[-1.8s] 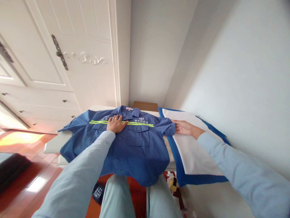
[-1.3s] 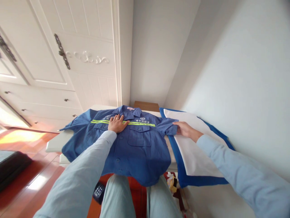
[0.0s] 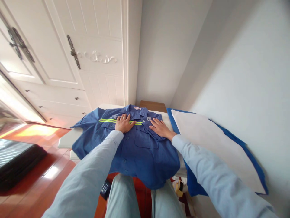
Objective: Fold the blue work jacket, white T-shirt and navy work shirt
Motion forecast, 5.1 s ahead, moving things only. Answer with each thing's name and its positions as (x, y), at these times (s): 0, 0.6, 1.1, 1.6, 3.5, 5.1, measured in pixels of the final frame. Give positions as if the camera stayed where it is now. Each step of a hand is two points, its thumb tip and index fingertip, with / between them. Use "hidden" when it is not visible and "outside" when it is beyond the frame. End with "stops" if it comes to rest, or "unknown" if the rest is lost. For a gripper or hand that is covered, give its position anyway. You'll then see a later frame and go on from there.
navy work shirt with yellow stripe: (130, 144) (130, 143) (133, 147) (129, 143) (131, 152) (130, 144)
left hand: (135, 121)/(130, 115) (135, 121)/(129, 115) (141, 122)/(140, 117) (166, 157)/(159, 139) unknown

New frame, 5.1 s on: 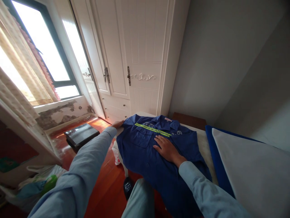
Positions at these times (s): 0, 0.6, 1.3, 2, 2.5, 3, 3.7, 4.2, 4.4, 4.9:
left hand: (124, 121)/(122, 122) (135, 116)/(136, 111) (148, 123)/(147, 119) (149, 125)/(147, 120) (150, 125)/(147, 121) (158, 133)/(158, 127) (159, 144)/(159, 135) stops
right hand: (153, 146)/(153, 139) (154, 146)/(154, 139) (154, 146)/(154, 139) (155, 149)/(155, 140) (156, 150)/(155, 141) (156, 150)/(155, 141) (158, 151)/(156, 141) (159, 150)/(157, 141) (163, 151)/(159, 143) (174, 163)/(170, 153)

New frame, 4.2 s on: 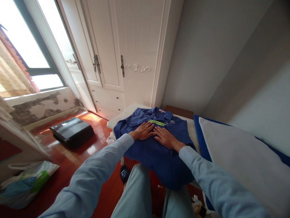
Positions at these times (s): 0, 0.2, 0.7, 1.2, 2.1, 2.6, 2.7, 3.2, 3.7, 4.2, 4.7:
left hand: (155, 133)/(155, 125) (155, 133)/(155, 125) (155, 133)/(154, 125) (155, 132)/(154, 124) (154, 132)/(154, 124) (155, 131)/(153, 123) (154, 131)/(153, 123) (154, 130)/(153, 122) (154, 129)/(154, 123) (110, 139)/(112, 134) (115, 142)/(116, 139)
right hand: (155, 137)/(152, 130) (158, 138)/(155, 132) (168, 146)/(165, 139) (176, 181)/(181, 176) unknown

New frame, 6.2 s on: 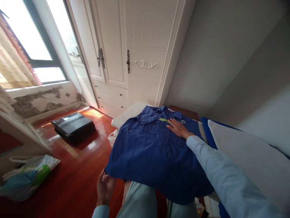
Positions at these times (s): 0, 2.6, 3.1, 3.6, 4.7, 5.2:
navy work shirt with yellow stripe: (156, 151) (179, 190) (172, 128) (169, 132) (162, 130) (162, 130)
left hand: (105, 169)/(107, 164) (85, 127)/(89, 123) (149, 98)/(148, 98) (151, 120)/(149, 114) (156, 117)/(156, 112) (147, 115)/(147, 110)
right hand: (167, 126)/(168, 120) outside (213, 123)/(214, 122) (194, 134)/(192, 128) (173, 124)/(175, 119) (185, 126)/(188, 122)

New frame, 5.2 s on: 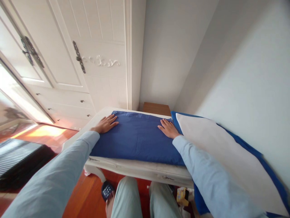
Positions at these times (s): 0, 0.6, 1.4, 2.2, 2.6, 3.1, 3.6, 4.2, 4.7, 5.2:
navy work shirt with yellow stripe: (138, 136) (137, 136) (137, 136) (140, 135) (137, 133) (135, 135) (133, 135) (133, 136) (135, 138) (131, 140)
left hand: (118, 123)/(117, 117) (117, 122)/(117, 117) (117, 122)/(116, 117) (138, 131)/(138, 122) (136, 138)/(134, 129) (113, 135)/(112, 127) (106, 135)/(103, 126) (102, 136)/(101, 126) (102, 135)/(102, 127) (102, 164)/(102, 157)
right hand: (158, 125)/(161, 120) (158, 125)/(161, 120) (159, 125)/(161, 120) (154, 126)/(154, 124) (138, 138)/(139, 131) (155, 141)/(157, 132) (156, 140)/(160, 131) (158, 139)/(163, 131) (159, 143)/(165, 133) (160, 149)/(167, 139)

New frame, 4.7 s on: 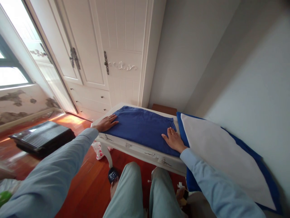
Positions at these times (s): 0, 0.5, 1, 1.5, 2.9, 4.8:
navy work shirt with yellow stripe: (142, 128) (139, 129) (141, 138) (139, 138) (158, 143) (205, 153)
left hand: (117, 122)/(117, 117) (117, 140)/(117, 137) (147, 156)/(148, 154) (142, 156)/(144, 154) (123, 113)/(121, 114) (188, 107)/(187, 105)
right hand: (162, 135)/(168, 129) (162, 139)/(170, 133) (163, 153)/(163, 157) (174, 136)/(164, 137) (182, 128)/(178, 125) unknown

